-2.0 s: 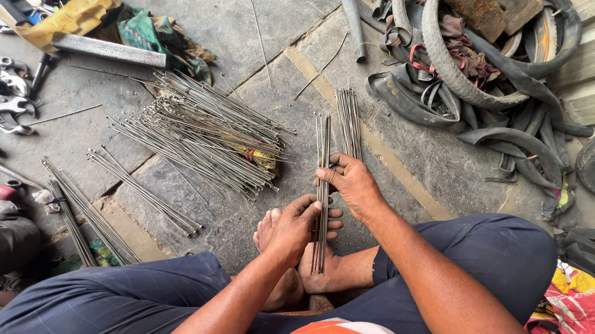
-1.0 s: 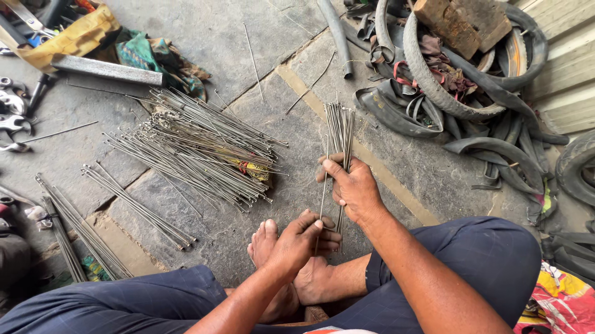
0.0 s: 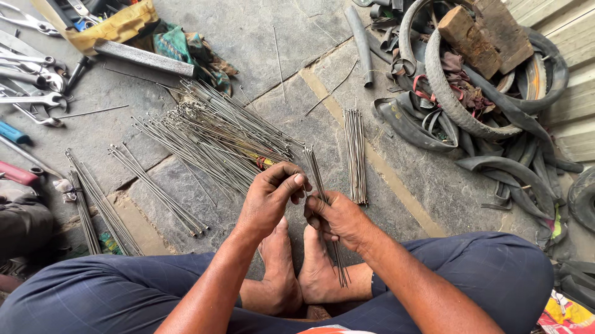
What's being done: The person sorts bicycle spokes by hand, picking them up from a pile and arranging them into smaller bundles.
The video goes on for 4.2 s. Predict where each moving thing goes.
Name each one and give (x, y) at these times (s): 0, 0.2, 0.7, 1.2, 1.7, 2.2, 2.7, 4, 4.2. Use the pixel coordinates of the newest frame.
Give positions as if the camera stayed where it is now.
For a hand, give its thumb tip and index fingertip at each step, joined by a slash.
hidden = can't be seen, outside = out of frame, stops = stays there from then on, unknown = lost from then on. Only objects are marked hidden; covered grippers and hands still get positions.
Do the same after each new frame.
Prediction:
left hand: (300, 175)/(303, 180) (293, 171)/(297, 175) (282, 164)/(287, 168) (236, 149)/(243, 150) (274, 158)/(281, 160) (288, 165)/(289, 173) (216, 141)/(222, 146) (229, 143)/(245, 146) (251, 149)/(262, 153)
right hand: (311, 197)/(309, 211) (306, 197)/(305, 210) (300, 200)/(302, 213) (299, 215)/(294, 216) (302, 198)/(297, 208) (299, 198)/(305, 213) (301, 222)/(292, 223) (298, 223)/(290, 227) (295, 211)/(286, 215)

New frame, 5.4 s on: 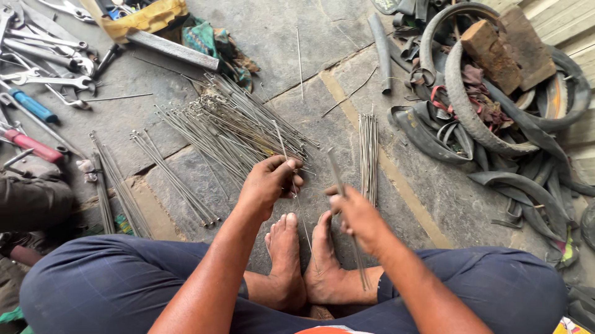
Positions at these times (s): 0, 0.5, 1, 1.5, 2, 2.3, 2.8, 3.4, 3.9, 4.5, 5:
small bunch of metal bicycle spokes: (348, 217) (346, 212) (331, 220) (337, 216) (341, 206) (338, 203) (335, 202) (329, 200) (333, 197) (331, 197) (297, 171)
left hand: (293, 161)/(301, 167) (320, 190)/(321, 198) (321, 194)/(318, 189) (328, 194)/(321, 198) (341, 217)/(351, 222) (339, 213)/(349, 218) (336, 212)/(344, 218) (339, 212)/(341, 213) (349, 220)/(347, 215) (348, 218)/(348, 215) (319, 186)/(317, 185)
right hand: (333, 201)/(325, 196) (344, 193)/(336, 187) (330, 197)/(319, 186) (337, 191)/(327, 179) (355, 184)/(340, 167) (358, 186)/(342, 172) (352, 187)/(346, 178) (359, 180)/(351, 169) (356, 180)/(347, 165) (356, 178)/(346, 168) (343, 199)/(335, 201)

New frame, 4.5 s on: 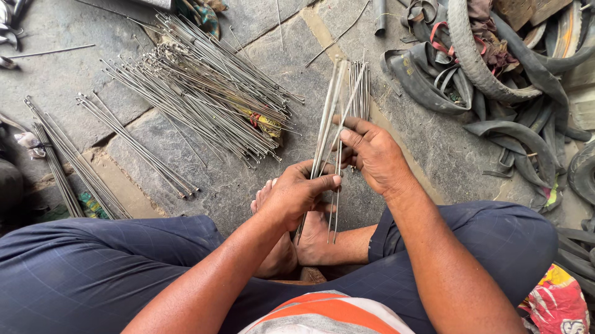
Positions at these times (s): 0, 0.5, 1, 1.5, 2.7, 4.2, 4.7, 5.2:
small bunch of metal bicycle spokes: (319, 156) (280, 128) (268, 126) (266, 122) (311, 136) (312, 153) (308, 148) (313, 150)
left hand: (337, 177)/(338, 173) (306, 144)/(303, 142) (297, 136)/(294, 136) (298, 135)/(292, 134) (329, 167)/(326, 165) (322, 179)/(325, 164) (325, 169)/(331, 165) (328, 172)/(334, 167)
right hand: (346, 133)/(335, 122) (332, 157)/(324, 159) (308, 175)/(305, 184) (310, 174)/(301, 177) (341, 138)/(333, 140) (401, 108)/(390, 106) (377, 122)/(365, 118) (374, 126)/(359, 122)

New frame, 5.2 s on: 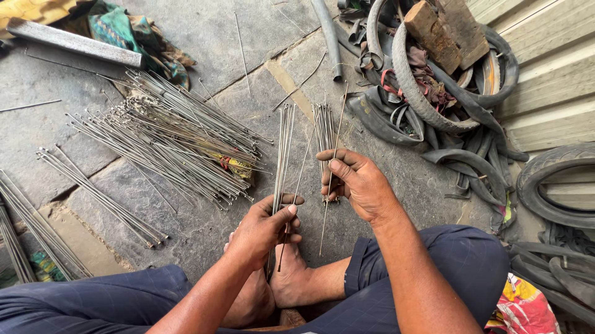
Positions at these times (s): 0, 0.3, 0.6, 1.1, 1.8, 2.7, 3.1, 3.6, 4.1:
small bunch of metal bicycle spokes: (279, 187) (281, 188) (290, 191) (303, 195) (306, 194) (310, 195) (309, 197) (309, 199) (301, 199)
left hand: (296, 208)/(301, 202) (298, 209)/(303, 204) (303, 214)/(308, 207) (298, 207)/(312, 202) (300, 209)/(308, 206) (296, 206)/(308, 206) (295, 209)/(306, 209) (286, 206)/(303, 205) (298, 205)/(316, 209)
right hand: (333, 162)/(320, 158) (336, 161)/(322, 158) (326, 157)/(321, 158) (316, 162)/(318, 165) (318, 162)/(315, 162) (318, 161)/(311, 162) (316, 162)/(309, 161) (317, 162)/(313, 164) (320, 158)/(311, 166)

